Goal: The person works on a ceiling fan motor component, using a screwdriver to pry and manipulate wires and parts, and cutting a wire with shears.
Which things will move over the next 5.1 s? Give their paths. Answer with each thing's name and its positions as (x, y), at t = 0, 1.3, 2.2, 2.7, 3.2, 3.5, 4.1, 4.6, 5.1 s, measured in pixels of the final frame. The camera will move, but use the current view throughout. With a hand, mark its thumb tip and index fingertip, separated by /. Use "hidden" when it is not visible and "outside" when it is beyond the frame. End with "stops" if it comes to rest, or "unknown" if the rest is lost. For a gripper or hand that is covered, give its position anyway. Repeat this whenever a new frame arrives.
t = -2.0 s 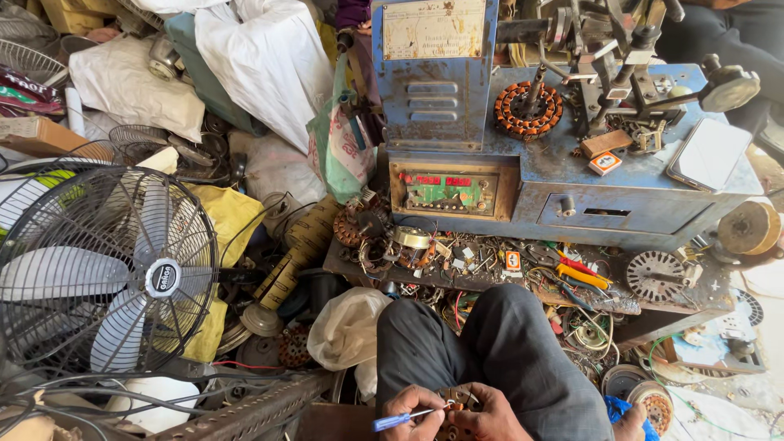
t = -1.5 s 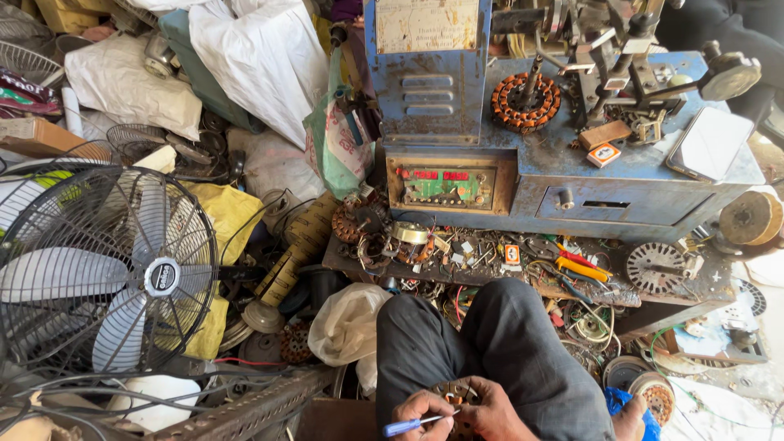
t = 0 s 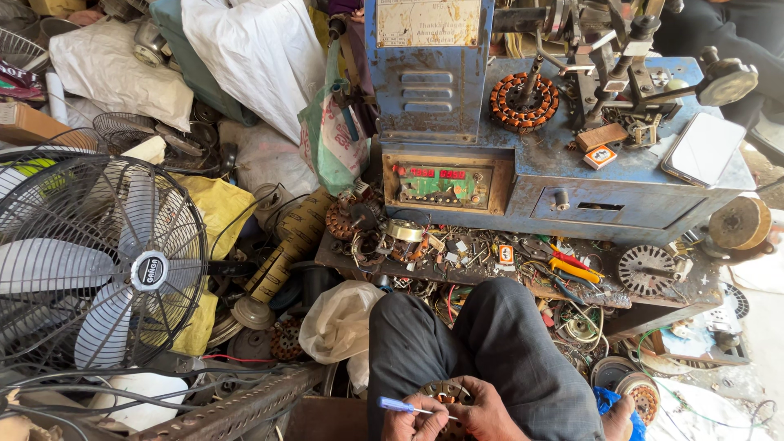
blue-handled screwdriver: (410, 408) (444, 395) (374, 379) (392, 405) (394, 402) (393, 401) (389, 403) (386, 388) (362, 378)
left hand: (444, 412)/(439, 413) (440, 404)/(435, 393) (388, 382)/(407, 388) (417, 397)/(428, 391) (418, 395)/(430, 390) (417, 393)/(427, 388) (414, 392)/(423, 386) (410, 388)/(421, 386) (388, 374)/(395, 372)

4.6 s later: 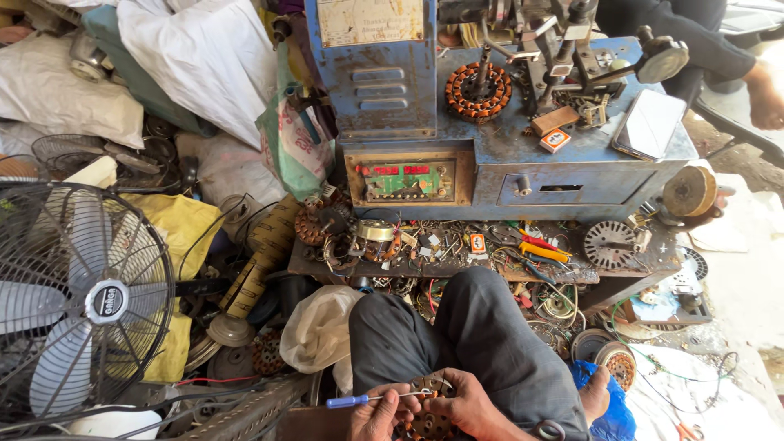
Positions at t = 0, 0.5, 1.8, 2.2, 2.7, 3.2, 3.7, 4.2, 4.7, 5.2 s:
ceiling fan stator with copper coils and shaft: (429, 414) (411, 408) (434, 420) (417, 422) stops
blue-handled screwdriver: (368, 398) (339, 393) (423, 392) (383, 408) (365, 394) (384, 431) (362, 416) (378, 428) (365, 434) (392, 428)
left hand: (392, 394)/(403, 391) (368, 384)/(374, 381) (418, 394)/(412, 387) (393, 403)/(386, 400) (383, 390)/(376, 388) (396, 405)/(389, 402) (393, 402)/(386, 396) (403, 404)/(396, 402) (389, 420)/(387, 413) (418, 440)/(412, 437)
right hand: (427, 405)/(425, 388) (422, 409)/(414, 389) (422, 416)/(416, 406) (417, 420)/(408, 403) (416, 417)/(414, 407) (416, 414)/(413, 406) (424, 423)/(415, 407) (420, 421)/(418, 406) (427, 419)/(424, 405) (429, 423)/(425, 409)

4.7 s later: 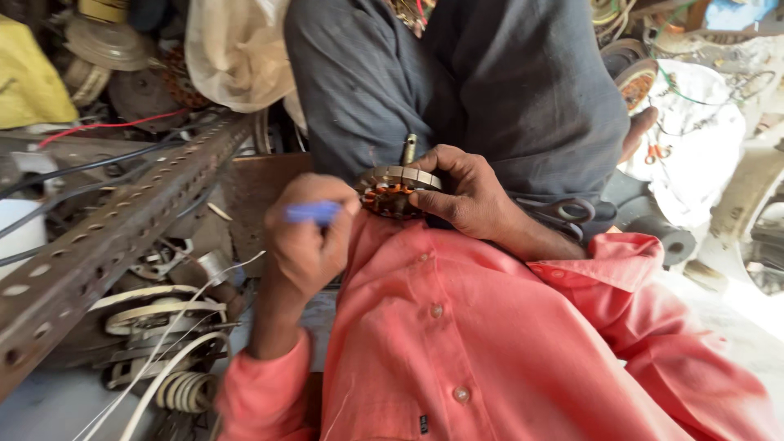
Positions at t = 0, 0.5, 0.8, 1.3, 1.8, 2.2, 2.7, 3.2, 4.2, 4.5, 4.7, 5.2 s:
ceiling fan stator with copper coils and shaft: (399, 189) (402, 188) (397, 189) (408, 149) stops
blue-handled screwdriver: (326, 212) (364, 202) (385, 197) (416, 189) stops
left hand: (360, 209)/(357, 203) (403, 235)/(395, 231) (432, 120)/(428, 108) (435, 107)/(435, 94) (420, 106)/(418, 94) (410, 108)/(409, 100) (400, 104)/(397, 90) (402, 101)/(398, 89) (403, 97)/(399, 87) (403, 96)/(397, 87) (407, 94)/(401, 84) (398, 85)/(396, 51)
right hand: (413, 196)/(410, 179) (416, 203)/(412, 184) (413, 205)/(411, 169) outside outside outside outside outside outside outside outside (500, 7)/outside

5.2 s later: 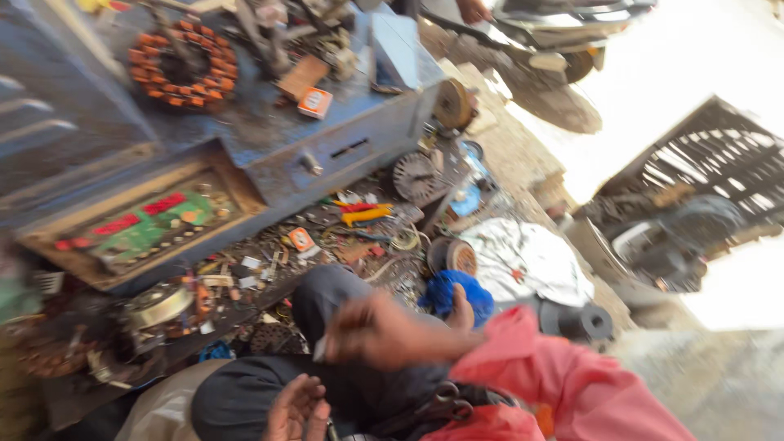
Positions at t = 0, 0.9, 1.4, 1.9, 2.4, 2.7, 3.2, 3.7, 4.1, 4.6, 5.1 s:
dark-handled scissors: (439, 403) (405, 432) (393, 414) (382, 423) (367, 416) (370, 405) (372, 405) (377, 403) (382, 380) (382, 404) (383, 403)
small white piece of insulation paper: (321, 350) (320, 416) (327, 406) (328, 410) (313, 397) (339, 376) (337, 382) (341, 382) stops
left hand: (324, 399)/(309, 380) (318, 413)/(312, 411) (317, 412)/(316, 409) (323, 408)/(325, 404) (311, 395)/(310, 385) (336, 378)/(319, 363) (336, 381)/(315, 367) (339, 381)/(318, 365) (343, 382)/(324, 365) (342, 380)/(325, 367) (347, 383)/(328, 371)
right hand: (343, 340)/(339, 335) (442, 437)/(425, 418) outside/(393, 420) outside/(382, 430) outside/(373, 419) outside/(376, 410) outside/(377, 403) (408, 440)/(382, 402) (411, 423)/(385, 380) outside/(386, 399) (415, 438)/(384, 399)

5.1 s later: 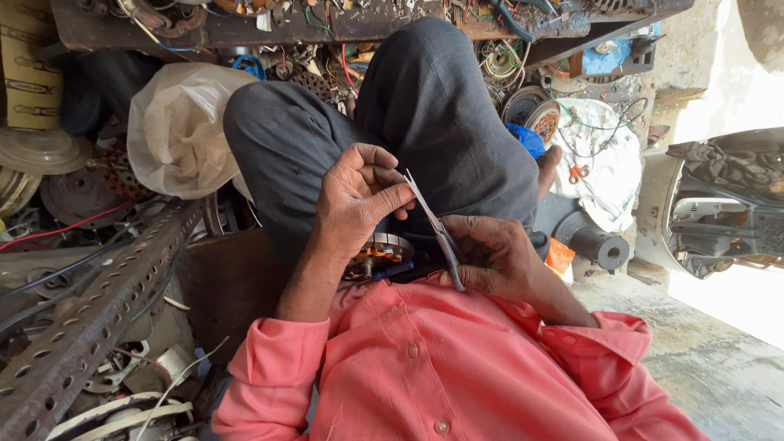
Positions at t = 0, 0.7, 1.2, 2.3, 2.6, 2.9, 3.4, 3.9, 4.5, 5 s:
ceiling fan stator with copper coils and shaft: (379, 251) (379, 251) (379, 251) (379, 251) (379, 251) (379, 251) (361, 240) (357, 243) (354, 241) (346, 246)
dark-handled scissors: (439, 229) (464, 237) (499, 287) hidden hidden hidden hidden hidden hidden hidden
small white piece of insulation paper: (410, 185) (402, 176) (421, 192) (418, 188) (408, 186) (395, 170) (351, 247) (355, 249) (353, 245) (334, 250)
left hand: (407, 187)/(392, 162) (401, 182)/(393, 150) (412, 194)/(413, 188) (413, 187)/(395, 174) (409, 189)/(388, 171) (396, 176)/(385, 158) (343, 254)/(342, 245) (345, 257)/(348, 248) (350, 262)/(351, 245) (346, 305)/(341, 290)
right hand: (446, 275)/(432, 224) (483, 285)/(478, 232) (455, 222)/(458, 205) (419, 190)/(420, 183) (420, 188)/(416, 183) (410, 194)/(403, 176) (375, 255)/(355, 232) (370, 254)/(361, 239) stops

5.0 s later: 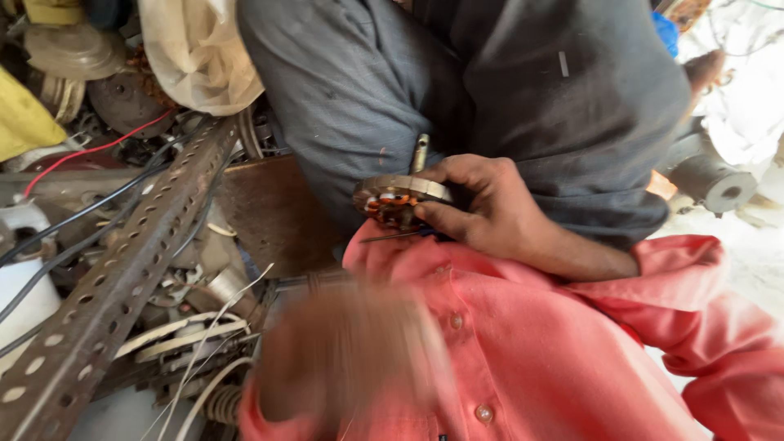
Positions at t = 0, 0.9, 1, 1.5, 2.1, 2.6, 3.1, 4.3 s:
ceiling fan stator with copper coils and shaft: (402, 196) (412, 192) (408, 189) (397, 175) (398, 185) (399, 187) (417, 264) (447, 156)
blue-handled screwdriver: (410, 234) (410, 234) (410, 234) (410, 234) (410, 234) (304, 136) (470, 136) (407, 125)
left hand: (397, 282)/(393, 265) (400, 202)/(397, 179) (402, 199)/(394, 181) (399, 190)/(383, 163) (390, 248)/(393, 218) (319, 161)/(329, 151) (446, 162)/(465, 156) (436, 149)/(422, 143)
right hand: (425, 212)/(420, 193) (431, 203)/(414, 178) (423, 202)/(412, 178) (405, 191)/(405, 170) (422, 186)/(411, 169) (445, 199)/(439, 157) (426, 264)/(427, 225) (442, 176)/(430, 154)

